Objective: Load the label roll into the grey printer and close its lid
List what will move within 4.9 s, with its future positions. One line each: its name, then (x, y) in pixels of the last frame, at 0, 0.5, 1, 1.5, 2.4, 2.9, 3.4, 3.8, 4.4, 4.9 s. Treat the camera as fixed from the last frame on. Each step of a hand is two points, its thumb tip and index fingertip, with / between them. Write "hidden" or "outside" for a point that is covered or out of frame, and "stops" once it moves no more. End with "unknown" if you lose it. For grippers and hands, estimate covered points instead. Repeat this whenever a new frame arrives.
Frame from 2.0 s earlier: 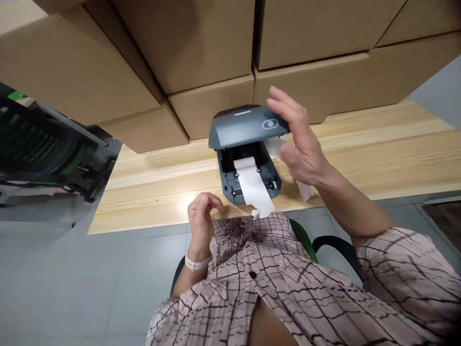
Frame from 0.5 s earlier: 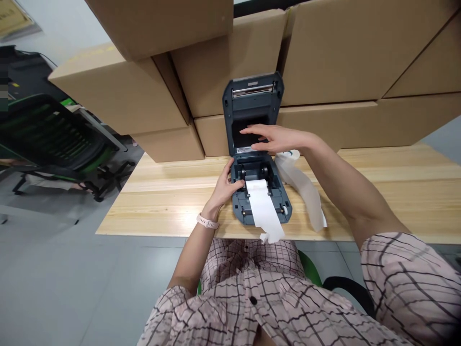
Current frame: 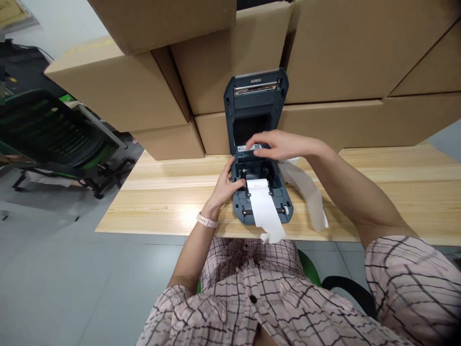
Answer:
large white label roll: (287, 166) (287, 166) (287, 166) (287, 166) (287, 166) (287, 166) (299, 140) (255, 170) (253, 176) (255, 176)
left hand: (247, 179)/(236, 156) (248, 180)/(236, 157) (250, 177)/(240, 157) (249, 178)/(241, 157) (250, 179)/(240, 157) (243, 180)/(235, 152) stops
right hand: (254, 154)/(246, 153) (264, 187)/(249, 179) (250, 177)/(242, 177) (251, 178)/(245, 180) (250, 180)/(245, 181) (296, 160)/(291, 138) (287, 157)/(275, 139) (252, 185)/(246, 170) (253, 206)/(238, 192) (249, 234)/(239, 204)

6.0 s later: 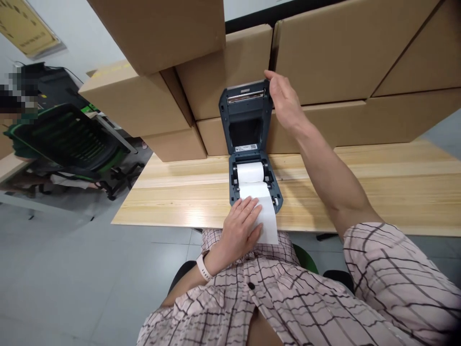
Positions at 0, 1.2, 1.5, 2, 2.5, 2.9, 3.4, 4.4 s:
grey label printer: (250, 159) (252, 179) (252, 178) (252, 181) (251, 181) (253, 179) (254, 179) (249, 159)
left hand: (259, 226)/(266, 205) (243, 193)/(226, 175) (243, 194)/(227, 175) (262, 229)/(261, 235) unknown
right hand: (271, 80)/(261, 73) (271, 197)/(258, 190) (271, 196)/(258, 191) (260, 195)/(251, 187) (261, 199)/(253, 185) (271, 203)/(269, 180) (279, 202)/(280, 179) (254, 98)/(265, 70)

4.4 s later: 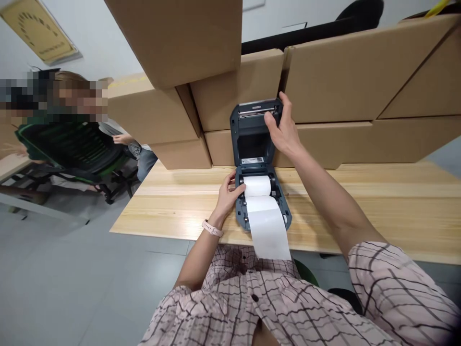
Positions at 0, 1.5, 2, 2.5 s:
large white label roll: (257, 186) (312, 177) (292, 181) (292, 181)
right hand: (265, 115)/(276, 90) (307, 185)/(310, 150) (299, 168)/(300, 139) (268, 110)/(270, 85)

